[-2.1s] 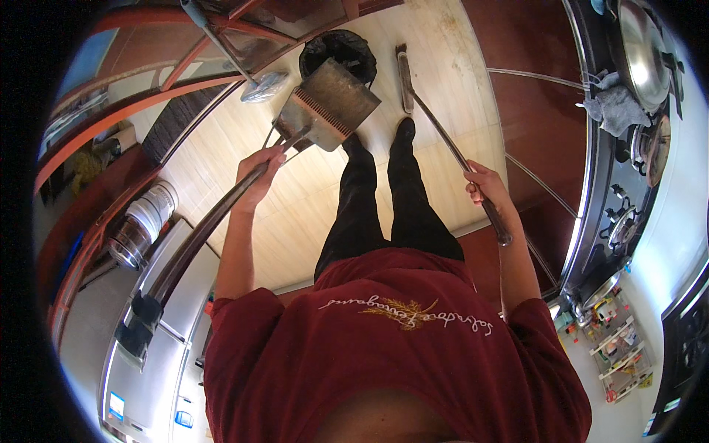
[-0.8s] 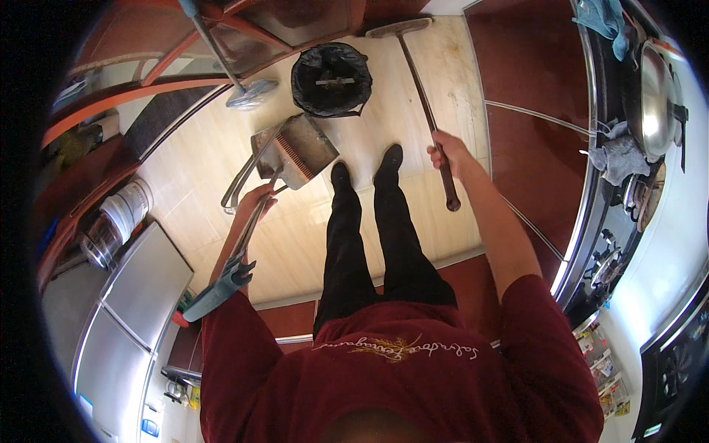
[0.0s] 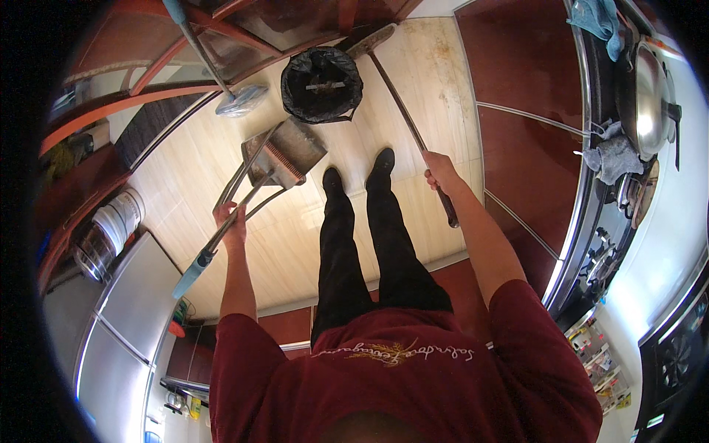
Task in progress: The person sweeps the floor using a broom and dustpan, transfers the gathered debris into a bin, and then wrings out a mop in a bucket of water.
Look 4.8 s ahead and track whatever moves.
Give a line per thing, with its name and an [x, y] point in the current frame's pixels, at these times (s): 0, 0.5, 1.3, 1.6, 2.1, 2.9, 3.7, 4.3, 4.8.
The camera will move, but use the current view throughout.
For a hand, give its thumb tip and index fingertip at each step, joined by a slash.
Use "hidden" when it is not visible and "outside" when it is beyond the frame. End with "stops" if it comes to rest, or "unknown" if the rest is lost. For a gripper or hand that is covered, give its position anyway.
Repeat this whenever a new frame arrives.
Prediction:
long-handled dustpan: [275, 166] [265, 163] [264, 163] [265, 161] [272, 167] [278, 206] [280, 161] [306, 182] [305, 156]
metal-handled broom: [402, 109] [436, 141] [434, 141] [445, 128] [454, 135] [446, 177] [467, 143] [433, 155] [431, 125]
left hand: [242, 208]/[234, 207] [236, 206]/[220, 205] [235, 208]/[232, 202] [237, 210]/[236, 209] [240, 211]/[239, 211] [227, 266]/[228, 265] [195, 289]/[193, 285] [199, 288]/[198, 291] [191, 270]/[190, 273]
right hand: [426, 156]/[423, 161] [461, 210]/[457, 213] [456, 193]/[452, 199] [468, 203]/[463, 206] [478, 217]/[472, 218] [458, 219]/[459, 228] [484, 182]/[485, 189] [443, 205]/[438, 203] [450, 178]/[444, 192]

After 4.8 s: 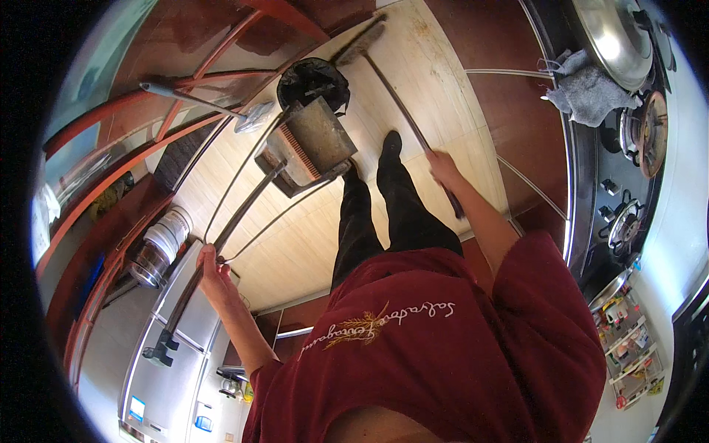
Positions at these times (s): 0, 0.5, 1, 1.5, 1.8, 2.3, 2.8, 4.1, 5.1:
long-handled dustpan: [292, 157] [281, 112] [289, 101] stops
metal-handled broom: [401, 105] [422, 125] [411, 109] [432, 138] [430, 119] [443, 96] [437, 165] [416, 155] [460, 211]
left hand: [208, 247]/[208, 249] [201, 167]/[197, 170] [222, 118]/[220, 121] [228, 121]/[219, 121] [226, 126]/[214, 122] [230, 173]/[213, 168] [275, 214]/[271, 207] [277, 252]/[278, 247] [311, 245]/[314, 240]
right hand: [428, 150]/[428, 164] [451, 170]/[451, 183] [435, 154]/[436, 166] [453, 189]/[451, 199] [457, 172]/[453, 181] [462, 135]/[459, 151] [446, 213]/[441, 227] [436, 192]/[442, 209] [476, 239]/[470, 247]

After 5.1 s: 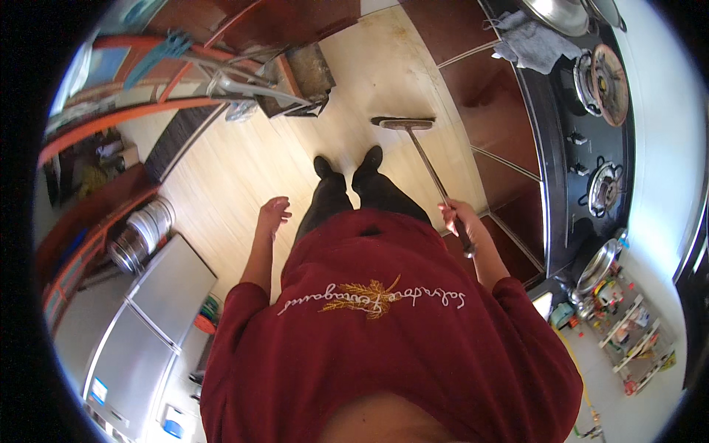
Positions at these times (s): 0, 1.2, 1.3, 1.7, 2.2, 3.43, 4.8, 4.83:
metal-handled broom: [429, 168] [213, 159] [207, 147] [204, 101] [201, 101] hidden hidden hidden
left hand: [283, 200]/[287, 199] [229, 287]/[232, 284] [228, 284]/[232, 282] [190, 273]/[195, 270] [174, 259]/[179, 257] [102, 170]/[105, 169] [87, 70]/[88, 70] unknown
right hand: [448, 199]/[442, 206] [214, 122]/[214, 130] [203, 107]/[202, 115] [197, 49]/[189, 53] [205, 101]/[207, 112] [109, 38]/[112, 39] unknown

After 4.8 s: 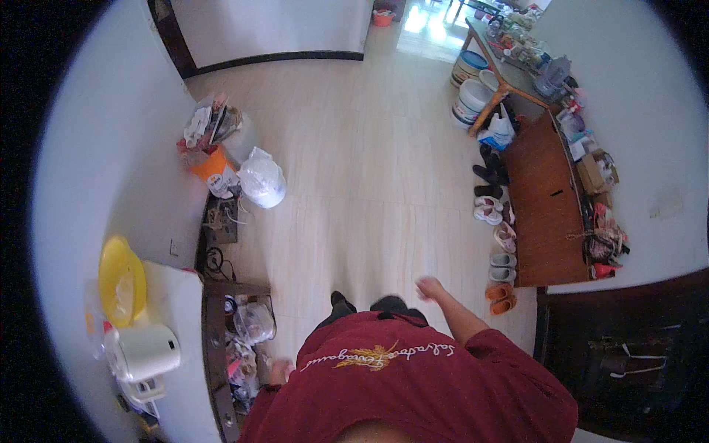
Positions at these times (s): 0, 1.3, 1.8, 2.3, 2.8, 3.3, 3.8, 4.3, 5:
left hand: [289, 352]/[290, 353] [246, 81]/[244, 85] [252, 119]/[255, 122] [202, 96]/[204, 97] [174, 100]/[181, 101] [143, 127]/[152, 125] [132, 158]/[136, 157] [142, 169]/[147, 167] [94, 258]/[97, 258]
right hand: [414, 281]/[416, 288] [379, 92]/[381, 95] [270, 28]/[271, 31] [274, 59]/[276, 58] [194, 71]/[196, 70] [151, 103]/[152, 104] [139, 132]/[141, 131] [97, 196]/[99, 199] [80, 253]/[81, 254]

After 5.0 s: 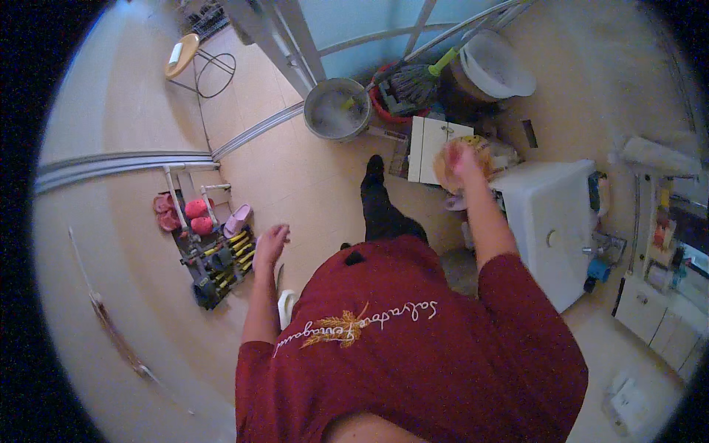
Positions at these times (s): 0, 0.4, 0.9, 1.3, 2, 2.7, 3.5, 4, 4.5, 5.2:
twist mop with green grips: [427, 51] [434, 53] [402, 37] outside [253, 0] [317, 45] [280, 158] [283, 146] [255, 122] [255, 163]
left hand: [283, 229]/[285, 230] [289, 236]/[294, 240] [300, 185]/[304, 190] [286, 170]/[291, 174] [248, 156]/[257, 158] [262, 137]/[267, 139] [286, 151]/[282, 151] [295, 137]/[288, 142] [225, 112]/[226, 116] [207, 117]/[208, 125]
right hand: [459, 143]/[453, 144] [474, 26]/[475, 32] [417, 4]/[419, 14] outside unknown

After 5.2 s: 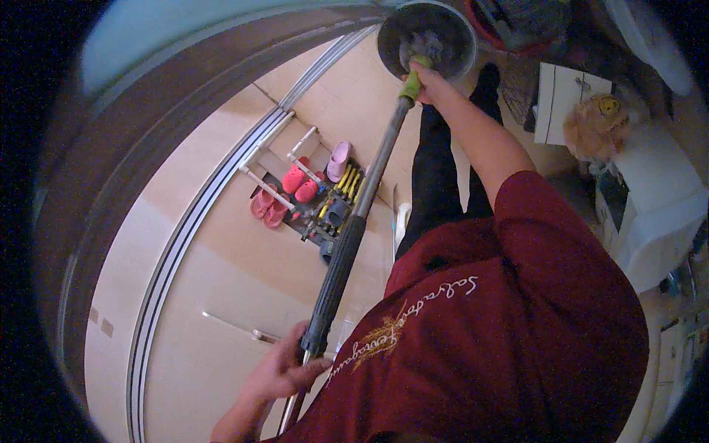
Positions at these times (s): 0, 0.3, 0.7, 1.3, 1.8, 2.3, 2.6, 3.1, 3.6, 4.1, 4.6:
twist mop with green grips: [358, 216] [359, 186] [349, 185] [356, 172] [362, 175] [376, 176] [376, 186] [364, 177] [383, 158] [382, 161] [375, 172]
left hand: [329, 360]/[320, 329] [340, 225]/[347, 234] [345, 222]/[333, 216] [362, 208]/[348, 182] [371, 202]/[359, 177] [385, 193]/[386, 180] [378, 199]/[376, 195] [376, 190]/[360, 183] [392, 151]/[404, 164] [395, 160]/[400, 171] [388, 186]/[384, 185]
right hand: [410, 61]/[408, 69] [394, 76]/[393, 82] [380, 89]/[378, 98] [385, 89]/[382, 100] [383, 92]/[381, 107] [397, 90]/[389, 104] [401, 98]/[390, 112] [387, 97]/[387, 110] [409, 79]/[397, 92] [405, 85]/[397, 96] [390, 96]/[389, 102]

